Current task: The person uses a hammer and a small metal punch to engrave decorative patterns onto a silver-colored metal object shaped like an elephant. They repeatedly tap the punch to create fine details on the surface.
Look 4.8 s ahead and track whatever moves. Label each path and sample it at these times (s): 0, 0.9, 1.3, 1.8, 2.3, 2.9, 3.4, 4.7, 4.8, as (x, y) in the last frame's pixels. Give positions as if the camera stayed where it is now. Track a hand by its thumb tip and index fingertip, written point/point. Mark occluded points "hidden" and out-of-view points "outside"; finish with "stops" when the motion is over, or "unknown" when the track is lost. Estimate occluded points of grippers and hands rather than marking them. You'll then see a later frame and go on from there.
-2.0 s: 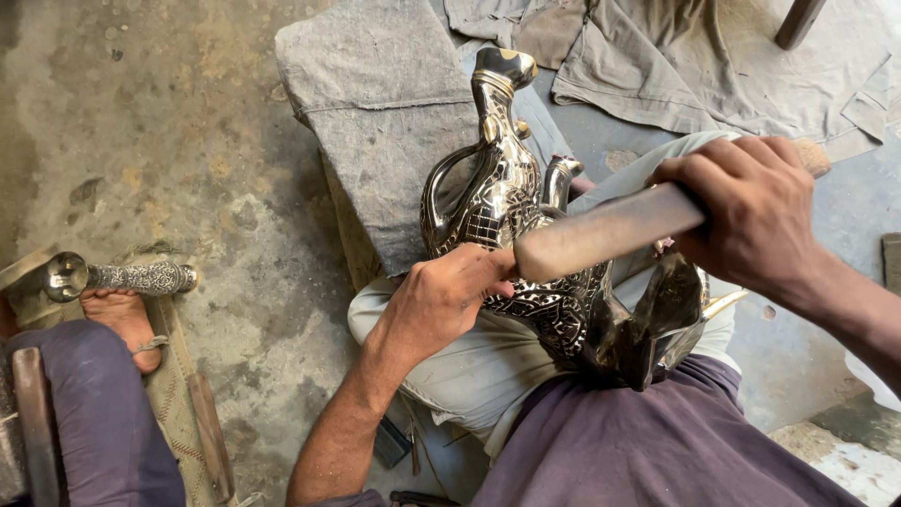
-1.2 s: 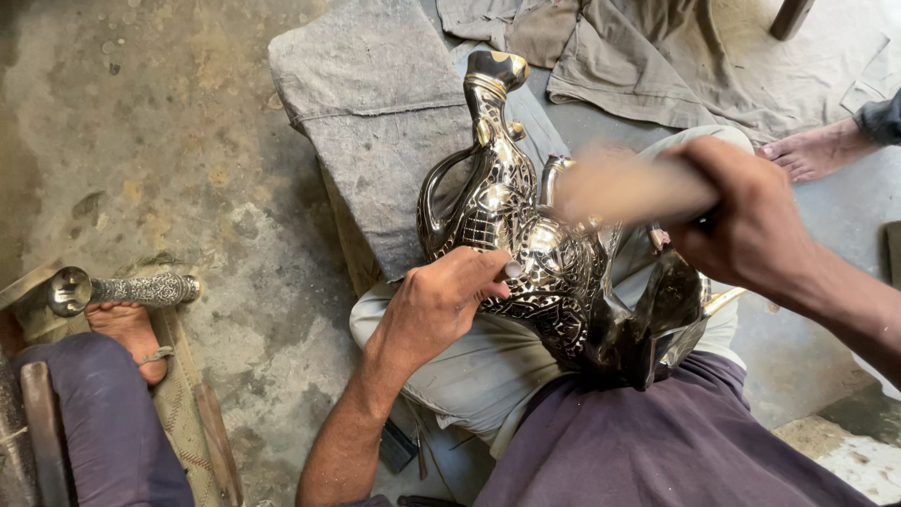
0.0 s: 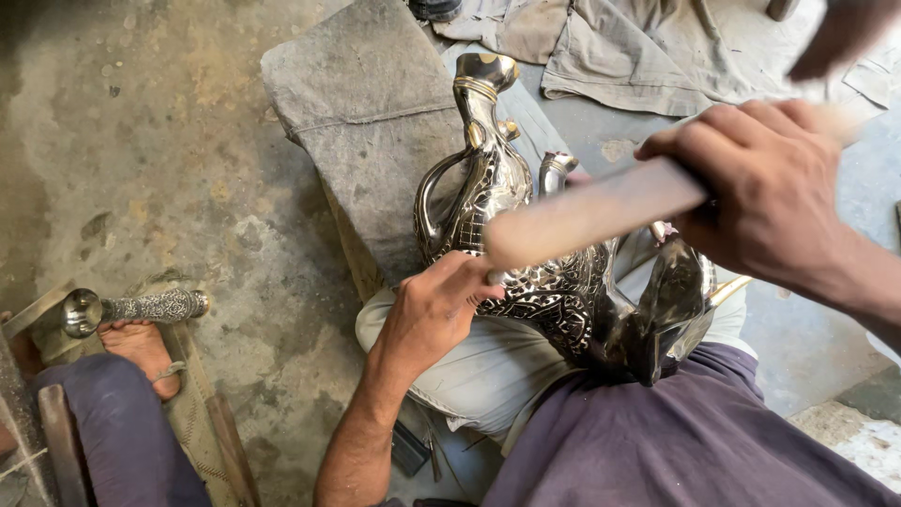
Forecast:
wooden mallet stick: (669, 186) (650, 178) (665, 147) (653, 168) (658, 158) (659, 186) (730, 73) (663, 154) (657, 157)
small metal punch: (493, 277) (489, 273) (487, 277) (489, 267) (488, 267) (496, 260) (497, 252) (489, 257) (434, 276)
left hand: (483, 287)/(496, 267) (498, 286)/(495, 267) (497, 284)/(491, 263) (495, 284)/(494, 245) (494, 279)/(487, 254) (492, 273)/(495, 238) (494, 270)/(487, 241) (491, 276)/(478, 246) (454, 282)/(438, 272)
right hand: (679, 197)/(663, 149) (656, 188)/(649, 145) (654, 200)/(650, 142) (673, 201)/(637, 152) (667, 199)/(642, 148) (678, 185)/(660, 152) (660, 186)/(667, 128) (704, 149)/(676, 124) (686, 160)/(659, 123)

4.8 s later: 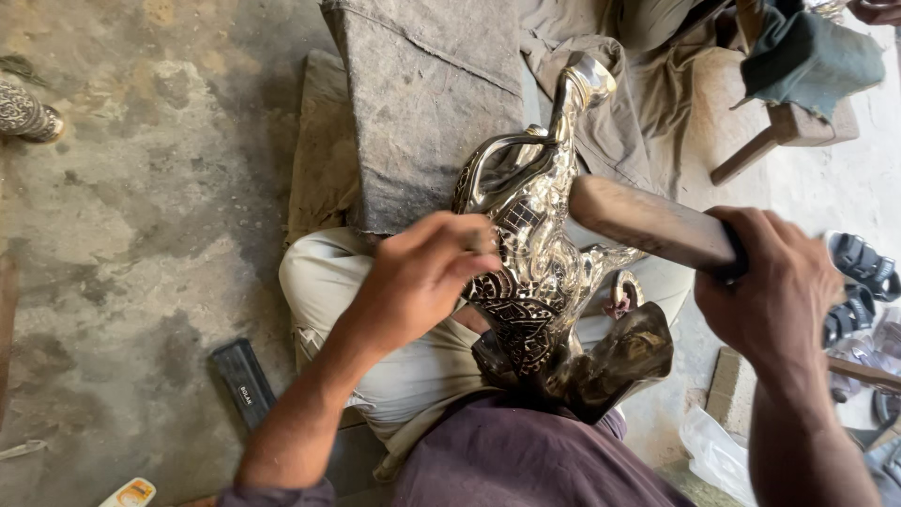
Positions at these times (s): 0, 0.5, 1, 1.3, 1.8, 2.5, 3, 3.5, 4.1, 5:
wooden mallet stick: (697, 241) (632, 250) (645, 138) (509, 92) (471, 86) (485, 96) (539, 100) (435, 117) (422, 134) (442, 135)
small metal punch: (479, 242) (369, 320) (439, 205) (446, 190) (442, 197) (453, 189) (450, 199) (434, 207) (432, 218) (430, 227)
engraved silver metal elephant: (543, 268) (524, 269) (533, 266) stops
left hand: (492, 258)/(493, 240) (389, 322)/(376, 305) (456, 206)/(436, 185) (463, 198)/(449, 170) (458, 205)/(441, 186) (469, 200)/(452, 179) (466, 203)/(453, 185) (457, 208)/(441, 201) (451, 217)/(443, 221) (450, 221)/(445, 227)
right hand: (715, 254)/(717, 217) (618, 284)/(637, 244) (649, 217)/(667, 134) (563, 126)/(527, 44) (513, 95)/(468, 70) (533, 108)/(486, 86) (525, 97)/(481, 77) (483, 109)/(432, 90) (433, 123)/(391, 102) (446, 135)/(429, 122)

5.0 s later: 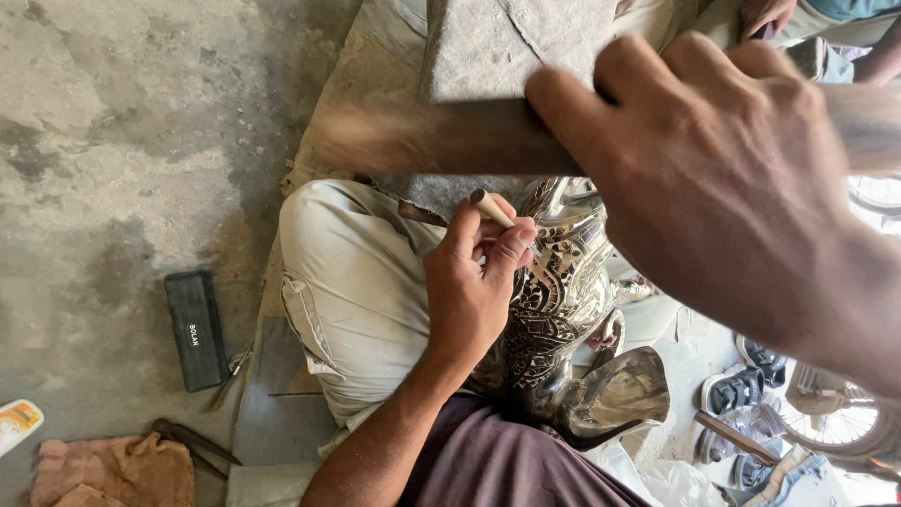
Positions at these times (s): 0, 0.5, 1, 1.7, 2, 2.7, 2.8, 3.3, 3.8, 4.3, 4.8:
wooden mallet stick: (605, 137) (654, 144) (650, 131) (619, 152) (639, 178) (646, 176) (595, 179) (650, 197) (616, 210) (604, 213) (694, 229)
small metal punch: (504, 221) (511, 227) (513, 226) (520, 226) (516, 234) (519, 239) (518, 240) (519, 248) (529, 252) (539, 256) hidden
left hand: (532, 223)/(518, 227) (537, 225)/(519, 233) (540, 227)/(524, 234) (541, 232)/(528, 233) (543, 243)/(530, 241) (542, 241)/(536, 232) (541, 245)/(535, 236) (548, 256)/(538, 252) (552, 261)/(536, 256) (553, 263)/(545, 253) (558, 277)/(549, 266)
right hand: (614, 139)/(595, 116) (604, 124)/(568, 83) (601, 135)/(571, 102) (631, 129)/(569, 75) (658, 179)/(598, 125) (658, 180)/(592, 121) (662, 182)/(593, 122) (656, 198)/(600, 147) (665, 203)/(628, 141) (671, 223)/(655, 182) (692, 229)/(663, 171)

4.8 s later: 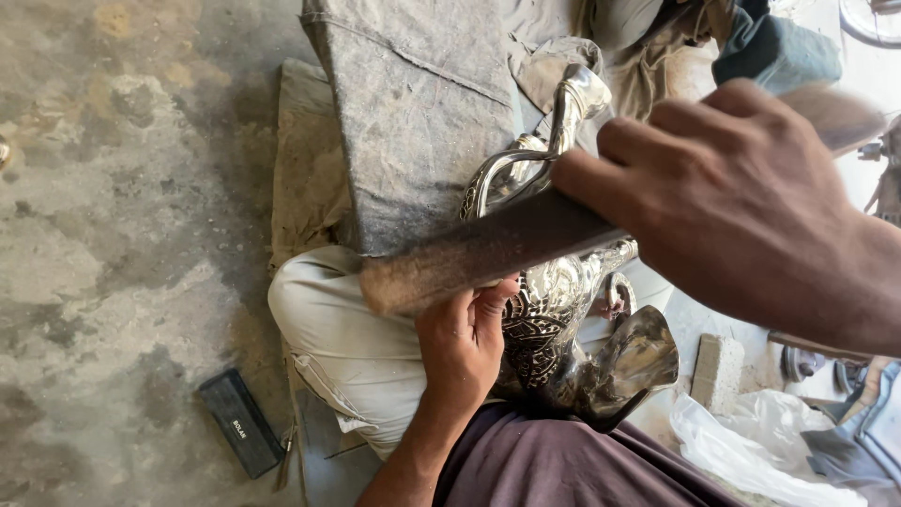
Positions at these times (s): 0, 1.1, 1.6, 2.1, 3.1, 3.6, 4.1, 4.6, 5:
wooden mallet stick: (612, 204) (543, 219) (575, 238) (605, 239) (614, 249) (598, 261) (598, 248) (608, 259) (607, 251)
small metal punch: hidden (495, 279) hidden hidden hidden hidden (524, 291) stops
left hand: (512, 288)/(504, 279) (519, 285)/(511, 278) (522, 290)/(510, 274) (533, 291)/(522, 276) (526, 291)/(511, 294) (531, 294)/(524, 292) (535, 295)/(531, 291) (535, 301)/(537, 292) (536, 305)/(539, 290)
right hand: (612, 204)/(563, 161) (625, 215)/(584, 183) (643, 230)/(607, 194) (653, 244)/(629, 203) (655, 258)/(632, 217) (669, 268)/(643, 211) (671, 272)/(654, 225) (665, 262)/(650, 219) (659, 272)/(649, 228)

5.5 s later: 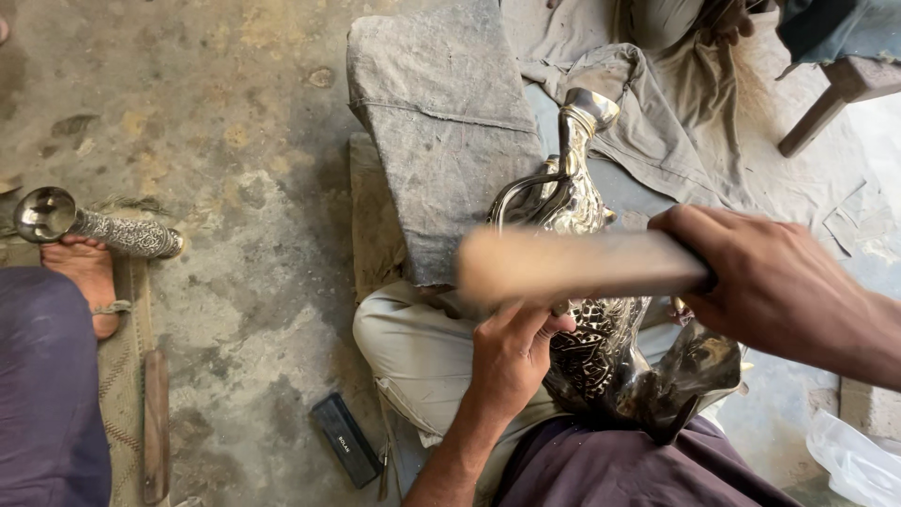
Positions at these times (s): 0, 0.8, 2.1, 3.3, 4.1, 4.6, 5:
wooden mallet stick: (633, 263) (644, 294) (669, 283) (572, 274) stops
small metal punch: (560, 308) hidden hidden (460, 215) (486, 203) (470, 201) (467, 202)
left hand: (567, 318)/(564, 310) (557, 333)/(568, 320) (553, 308)/(567, 299) (529, 204)/(486, 214) (545, 213)/(503, 213) (521, 200)/(497, 208) (520, 197)/(489, 208)
right hand: (691, 276)/(661, 230) (683, 285)/(663, 243) (688, 263)/(697, 225) (668, 359)/(674, 354) (652, 351)/(658, 348) (653, 371)/(660, 370) (684, 386)/(692, 385)

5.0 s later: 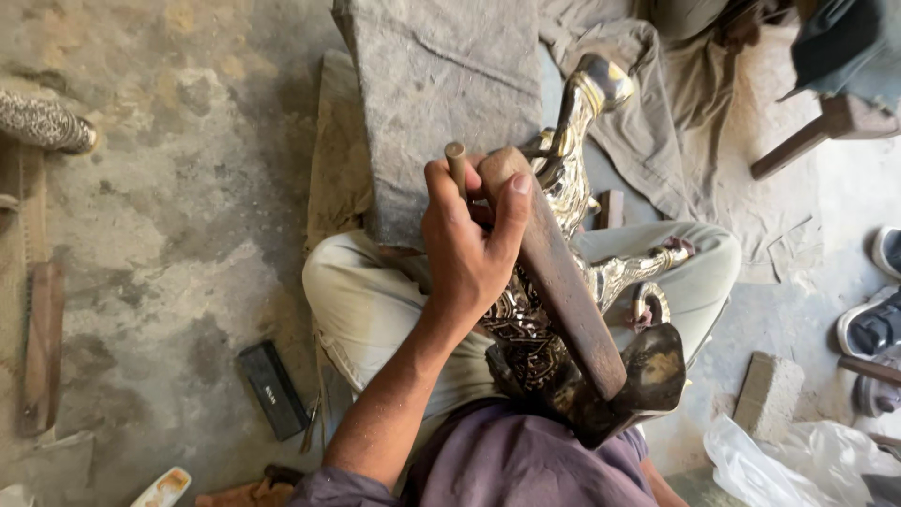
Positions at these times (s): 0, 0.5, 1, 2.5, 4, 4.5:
wooden mallet stick: (556, 276) (545, 281) (539, 267) (536, 279) (533, 290) (528, 291)
small metal punch: (458, 170) (445, 179) (417, 212) (575, 296) (571, 299) (565, 291)
small brown sharpening stone: hidden (853, 324) (544, 258) (558, 254) (556, 261) (546, 260)
left hand: (522, 179)/(480, 183) (509, 187)/(471, 194) (445, 216)/(430, 204) (537, 211)/(551, 214) (534, 216)/(555, 222) (527, 210)/(552, 221)
right hand: (613, 383)/(619, 383) (841, 338)/(893, 337) (524, 298)/(578, 238) (592, 332)/(584, 296) (579, 315)/(577, 292) (582, 315)/(577, 295)

